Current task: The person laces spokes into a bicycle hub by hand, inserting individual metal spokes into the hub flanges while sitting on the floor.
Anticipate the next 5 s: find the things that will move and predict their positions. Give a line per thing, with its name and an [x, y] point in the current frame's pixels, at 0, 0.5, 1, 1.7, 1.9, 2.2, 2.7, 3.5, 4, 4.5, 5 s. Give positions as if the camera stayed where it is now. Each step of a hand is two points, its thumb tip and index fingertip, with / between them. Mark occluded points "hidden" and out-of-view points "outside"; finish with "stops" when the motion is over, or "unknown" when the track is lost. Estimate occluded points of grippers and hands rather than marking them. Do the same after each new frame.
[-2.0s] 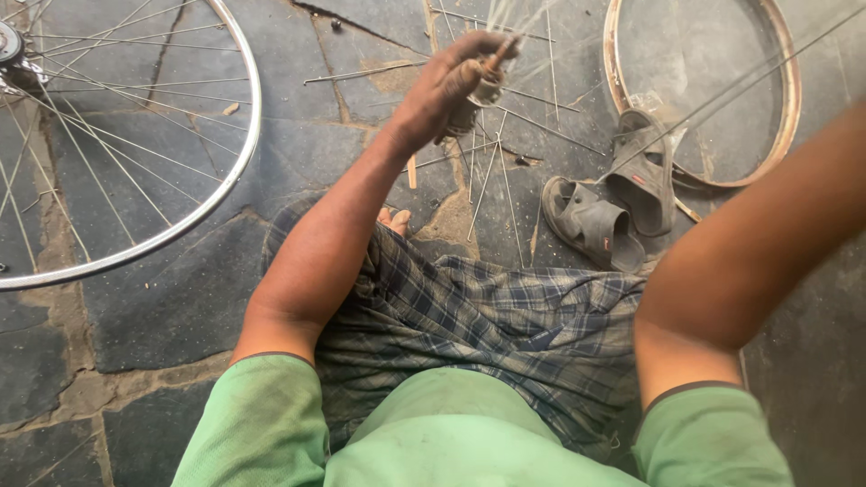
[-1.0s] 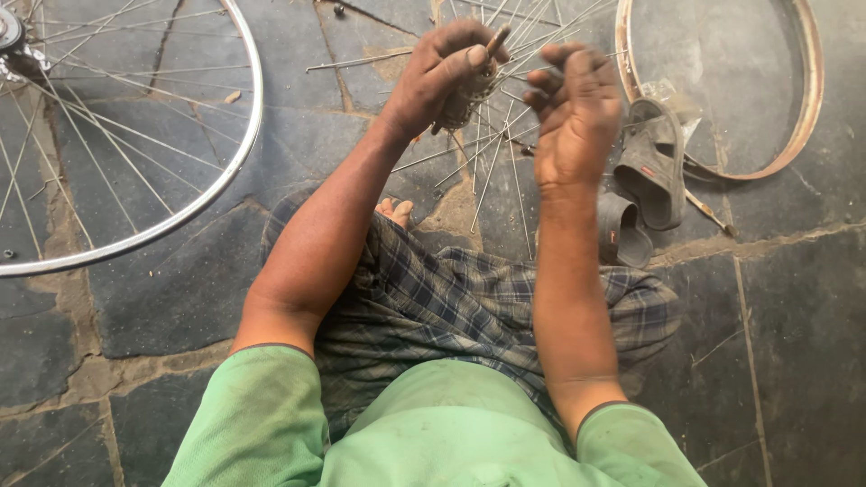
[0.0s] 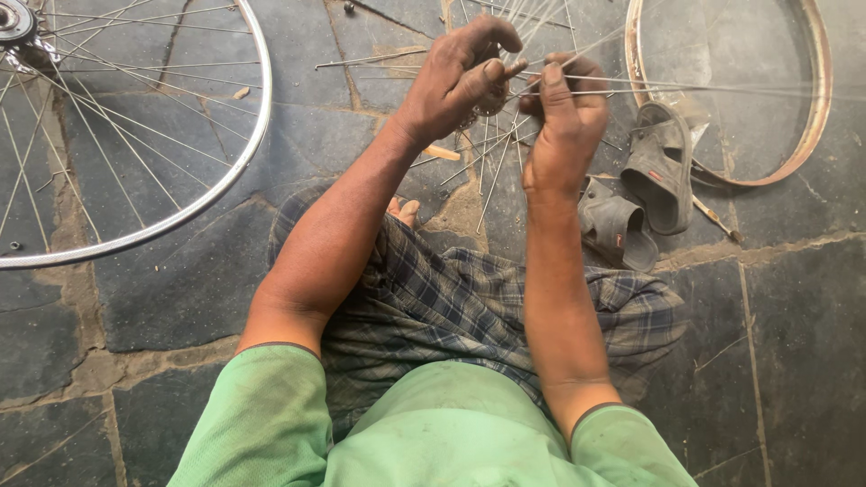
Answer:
metal bicycle hub with spokes: [487, 89] [489, 93] [485, 94] [476, 91] [478, 90] [459, 81] [461, 93] [480, 97] [484, 128] [465, 135] [471, 131]
orange oblong spoke reflector: [442, 153] [435, 157] [425, 157] [437, 144] [438, 142] [430, 145] [429, 159] [419, 188] [418, 188] hidden hidden
left hand: [501, 65]/[514, 45] [488, 68]/[512, 34] [487, 62]/[502, 48] [486, 41]/[501, 37] [481, 37]/[499, 37] [444, 15]/[474, 19] [462, 34]/[480, 30] [480, 56]/[498, 64] [492, 74]/[503, 76] [481, 72]/[486, 59] [458, 74]/[478, 47]
right hand: [555, 69]/[555, 62] [506, 18]/outside outside [527, 77]/[526, 65] [488, 110]/[496, 96] [482, 168]/[488, 167] [467, 148]/[483, 125] [577, 63]/[580, 72] [740, 105]/[721, 93] [467, 161]/[485, 139] [454, 161]/[476, 156]

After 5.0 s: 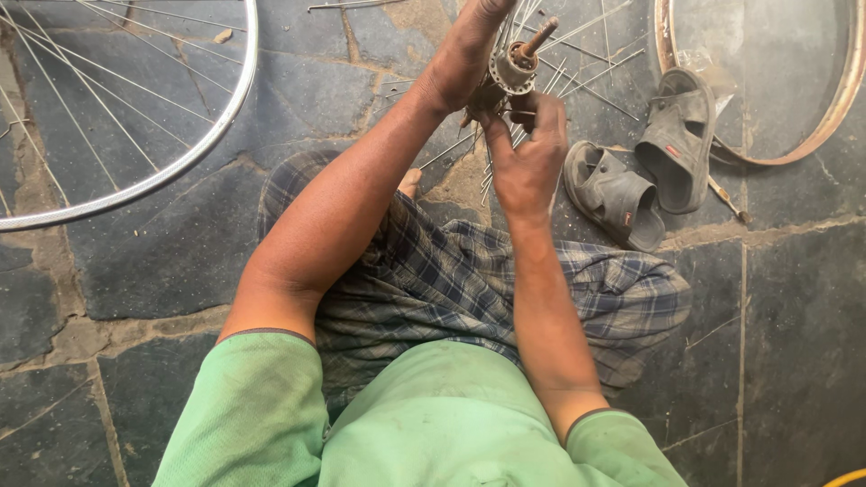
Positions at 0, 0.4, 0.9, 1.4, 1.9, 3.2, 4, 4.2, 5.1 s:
metal bicycle hub with spokes: [506, 77] [509, 84] [573, 66] [565, 94] [571, 118] [562, 189] [574, 191] [571, 193] [572, 170]
orange oblong spoke reflector: hidden hidden hidden [494, 119] [501, 144] hidden [504, 175] [505, 179] [501, 182]
left hand: [502, 2]/outside [543, 26]/outside [607, 86]/[619, 8] [612, 76]/[621, 26] [611, 112]/[611, 55] [751, 234]/[719, 232] outside [459, 21]/outside [545, 186]/[548, 117]
right hand: [483, 112]/[510, 109] [604, 61]/[614, 70] [801, 61]/[851, 50] [586, 116]/[587, 113] outside [534, 191]/[570, 167] [553, 189]/[577, 169] [552, 188]/[570, 165] [546, 184]/[585, 145]

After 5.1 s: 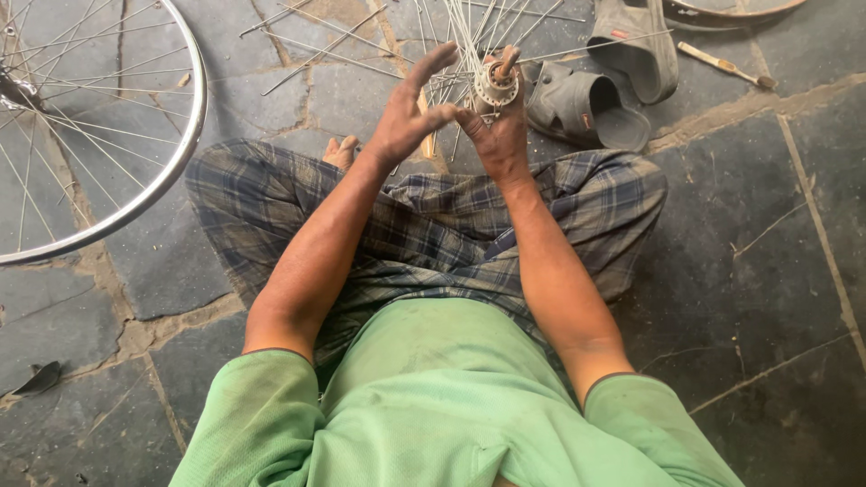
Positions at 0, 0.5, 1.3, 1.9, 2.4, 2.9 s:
metal bicycle hub with spokes: [495, 85] [471, 89] [468, 67] hidden hidden [434, 109]
orange oblong spoke reflector: [426, 133] hidden hidden hidden hidden [392, 102]
left hand: [454, 115]/[449, 45] [482, 127]/[442, 35] [457, 92]/[444, 69] [482, 109]/[473, 105] [483, 116]/[467, 103] [288, 16]/[293, 15]
right hand: [463, 113]/[505, 53] [435, 136]/[478, 67] [430, 134]/[473, 73] [431, 131]/[465, 90] [422, 138]/[438, 101] [423, 127]/[445, 82]

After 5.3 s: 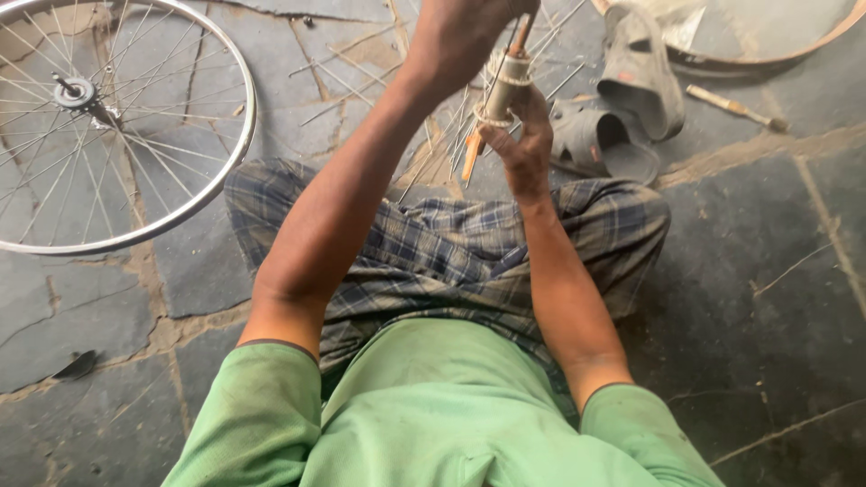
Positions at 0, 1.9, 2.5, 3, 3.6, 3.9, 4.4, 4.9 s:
metal bicycle hub with spokes: [506, 88] hidden hidden hidden hidden [386, 85] [390, 82] [397, 82]
orange oblong spoke reflector: [471, 156] [463, 204] [444, 153] [448, 144] [420, 152] [446, 155] [441, 168] [421, 161]
left hand: outside/[525, 1] [465, 160]/[466, 168] [422, 115]/[430, 122] [431, 122]/[433, 131] [433, 125]/[439, 134] [435, 126]/[441, 135] [433, 126]/[439, 134] [417, 119]/[423, 122]

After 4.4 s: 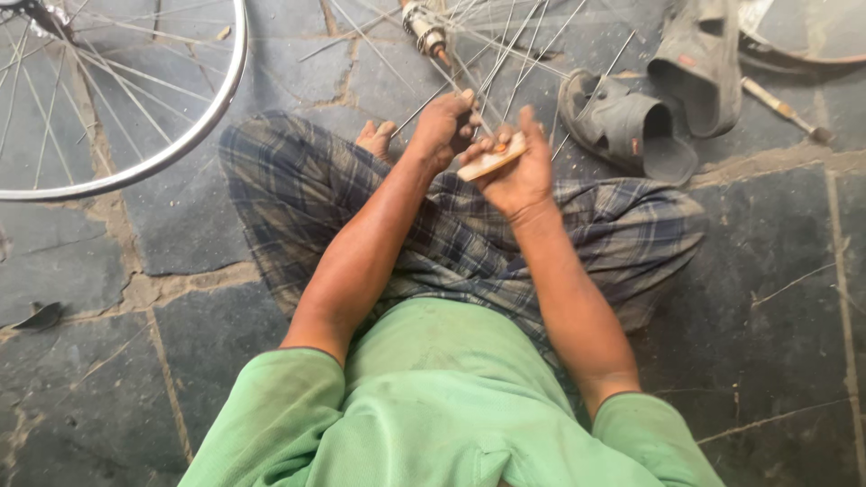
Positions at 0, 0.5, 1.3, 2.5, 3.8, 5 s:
metal bicycle hub with spokes: [425, 32] [428, 31] [414, 27] [446, 35] [466, 15] [519, 17]
orange oblong spoke reflector: [492, 157] [480, 150] [514, 118] [582, 32] stops
left hand: [467, 92]/[471, 103] [445, 79]/[451, 83] [443, 56]/[444, 70] [437, 47]/[441, 21] [473, 44]/outside [523, 13]/outside
right hand: [531, 110]/[505, 140] [502, 122]/[471, 153] [488, 125]/[509, 110] [599, 103]/[596, 99] [745, 8]/[728, 7] [497, 71]/[484, 59]

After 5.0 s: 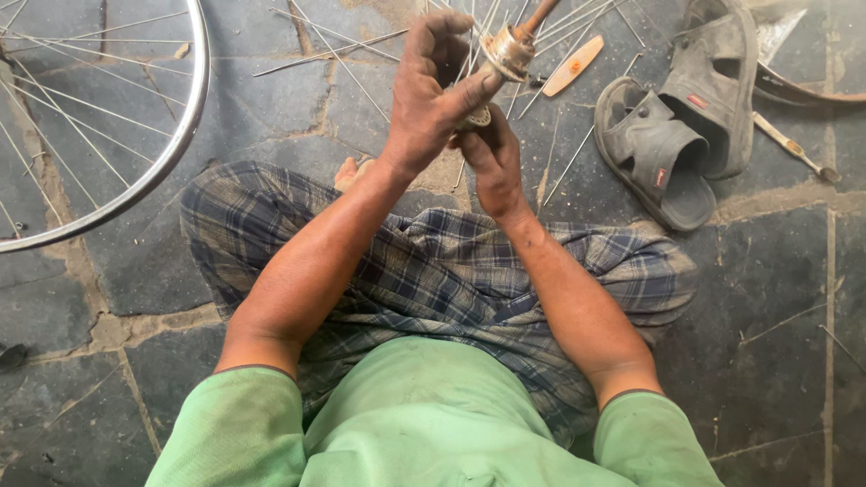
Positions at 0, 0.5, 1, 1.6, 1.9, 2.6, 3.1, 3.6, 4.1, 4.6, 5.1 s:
metal bicycle hub with spokes: [494, 74] [503, 102] [546, 109] [566, 101] [562, 102] [774, 90] [702, 89] [587, 115] [543, 147] [529, 144] [484, 64]
left hand: [496, 82]/[466, 25] [500, 113]/[487, 46] [511, 136]/[527, 61] [517, 134]/[509, 113] [513, 124]/[509, 110] [431, 142]/[437, 130] [489, 113]/[475, 59] [506, 99]/[514, 33] [481, 120]/[499, 32] [503, 98]/[520, 69] [407, 9]/[425, 4]
right hand: [466, 136]/[456, 105] [507, 136]/[470, 140] [540, 127]/[537, 87] [567, 118]/[572, 46] [565, 122]/[559, 54] [820, 103]/[782, 45] [758, 114]/[720, 27] [557, 132]/[550, 68] [495, 159]/[504, 102] [490, 165]/[528, 77] [481, 127]/[508, 71]

